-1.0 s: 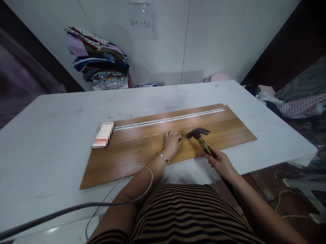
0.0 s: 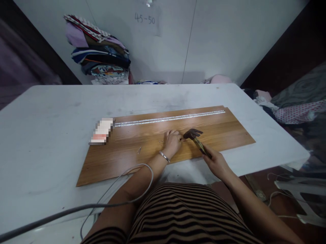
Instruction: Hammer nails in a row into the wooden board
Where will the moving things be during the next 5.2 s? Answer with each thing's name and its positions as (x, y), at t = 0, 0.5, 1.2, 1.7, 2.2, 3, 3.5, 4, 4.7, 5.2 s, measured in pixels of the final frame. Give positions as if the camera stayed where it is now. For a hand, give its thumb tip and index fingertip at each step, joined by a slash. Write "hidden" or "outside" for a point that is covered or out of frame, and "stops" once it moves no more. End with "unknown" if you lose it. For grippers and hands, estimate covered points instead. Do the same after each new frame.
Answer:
left hand: (184, 140)/(184, 140) (184, 138)/(185, 140) (184, 140)/(184, 141) (169, 145)/(170, 144) (142, 158)/(142, 160) stops

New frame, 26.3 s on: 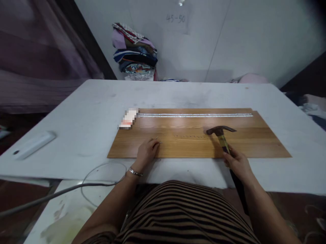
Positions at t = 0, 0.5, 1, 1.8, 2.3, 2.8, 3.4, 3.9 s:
small metal nail: hidden hidden hidden (161, 147) hidden hidden hidden (178, 140)
left hand: (158, 144)/(159, 144) (158, 144)/(157, 146) (156, 145)/(158, 147) (158, 148)/(159, 150) (160, 144)/(160, 146) (166, 145)/(166, 147) (168, 144)/(168, 146) (175, 142)/(177, 143)
right hand: (222, 153)/(223, 144) (222, 150)/(223, 147) stops

